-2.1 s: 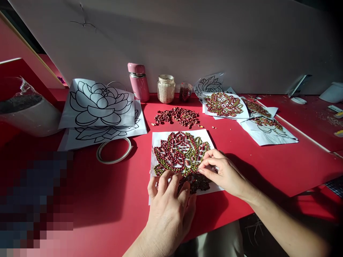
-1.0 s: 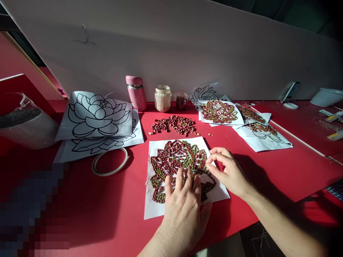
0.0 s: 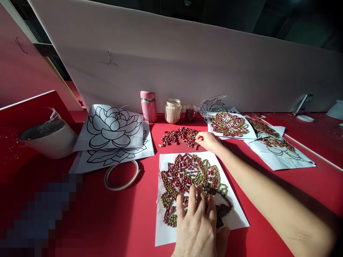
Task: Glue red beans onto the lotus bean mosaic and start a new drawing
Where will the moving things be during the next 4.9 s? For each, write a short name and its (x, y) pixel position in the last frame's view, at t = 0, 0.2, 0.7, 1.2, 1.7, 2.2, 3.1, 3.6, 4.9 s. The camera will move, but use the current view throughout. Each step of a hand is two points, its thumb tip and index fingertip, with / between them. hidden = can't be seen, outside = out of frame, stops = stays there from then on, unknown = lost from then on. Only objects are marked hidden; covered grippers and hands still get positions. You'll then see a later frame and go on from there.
red bean: hidden hidden (214, 154) (219, 197) hidden hidden hidden hidden hidden
left hand: (221, 223)/(214, 198) (222, 223)/(214, 197) (220, 221)/(216, 217) (217, 219)/(213, 223) (216, 218)/(215, 223) (217, 218)/(217, 217) (227, 228)/(223, 201) (226, 224)/(220, 200) (226, 224)/(223, 215)
right hand: (198, 141)/(197, 142) (197, 141)/(197, 142) (216, 157)/(214, 156) (224, 197)/(222, 198) (220, 199)/(220, 200) (223, 199)/(220, 200) (224, 165)/(221, 160) (203, 142)/(200, 142) (230, 188)/(227, 185)

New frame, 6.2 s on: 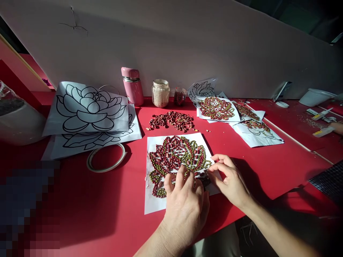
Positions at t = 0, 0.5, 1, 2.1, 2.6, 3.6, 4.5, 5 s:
left hand: (204, 189)/(203, 186) (204, 190)/(202, 187) (203, 189)/(202, 188) (203, 189)/(204, 199) (225, 224)/(213, 221) (219, 216)/(214, 216) outside (155, 238)/(151, 211)
right hand: (210, 172)/(210, 174) (210, 167)/(208, 159) (212, 164)/(209, 158) (187, 122)/(186, 123) (187, 124)/(186, 125) (187, 122)/(186, 125) (217, 158)/(214, 151) (221, 174)/(217, 162)

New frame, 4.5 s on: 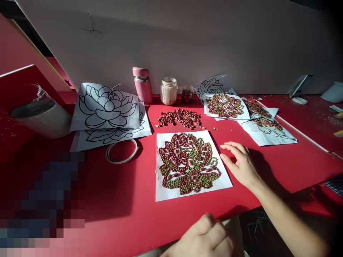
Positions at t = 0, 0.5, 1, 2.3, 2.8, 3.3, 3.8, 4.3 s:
left hand: (230, 244)/(227, 246) (165, 221)/(162, 199) (159, 227)/(160, 206) (148, 176)/(156, 168) (153, 167)/(155, 172) stops
right hand: (223, 155)/(221, 148) (226, 170)/(223, 159) (226, 175)/(221, 163) (220, 160)/(218, 154) (216, 161)/(212, 156) (217, 140)/(214, 137) (200, 113)/(197, 114) (196, 114)/(196, 115)

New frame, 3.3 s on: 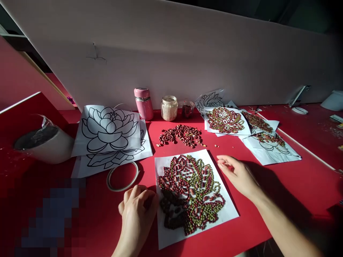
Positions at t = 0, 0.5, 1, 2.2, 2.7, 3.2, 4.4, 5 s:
right hand: (220, 163)/(217, 158) (202, 130)/(199, 130) (197, 130)/(198, 131) (186, 126)/(187, 126) (186, 128)/(188, 127) (185, 125)/(186, 126) (184, 182)/(184, 180) (185, 196)/(185, 201)

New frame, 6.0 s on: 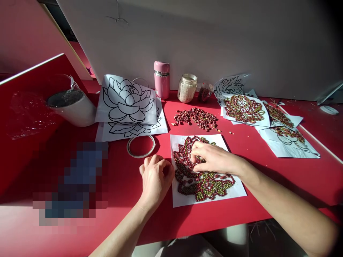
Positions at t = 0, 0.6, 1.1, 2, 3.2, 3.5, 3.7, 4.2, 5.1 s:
lotus bean mosaic sheet: (203, 168) (203, 168) (203, 168) (203, 167) (254, 119) (249, 105) (244, 107) stops
left hand: (171, 165)/(171, 171) (171, 166)/(171, 171) (171, 165)/(171, 171) (171, 164)/(171, 170) (230, 104)/(224, 107) (237, 97)/(231, 101) (221, 137)/(221, 140) (177, 171)/(182, 166) (126, 116)/(132, 112)
right hand: (196, 166)/(196, 162) (196, 167)/(190, 147) (194, 169)/(187, 145) (226, 151)/(227, 143) unknown

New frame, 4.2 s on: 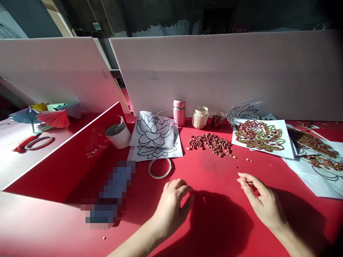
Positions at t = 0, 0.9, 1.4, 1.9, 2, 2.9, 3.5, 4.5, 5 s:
lotus outline drawing sheet: (153, 130) (155, 130) (161, 133) (208, 210) (212, 207) (214, 207) (214, 208) (217, 205) (215, 203)
left hand: (191, 194)/(195, 191) (152, 141)/(156, 138) (160, 144)/(161, 135) (205, 251)/(213, 238) outside/(211, 241) (191, 248)/(198, 237) (190, 247)/(198, 236) (185, 229)/(192, 216) (189, 238)/(200, 224)
right hand: (244, 183)/(240, 177) (238, 185)/(234, 179) (238, 183)/(232, 177) (242, 209)/(235, 192) (245, 211)/(242, 193) (247, 209)/(245, 191) (249, 204)/(242, 194) (249, 203)/(245, 204) (248, 205)/(247, 186)

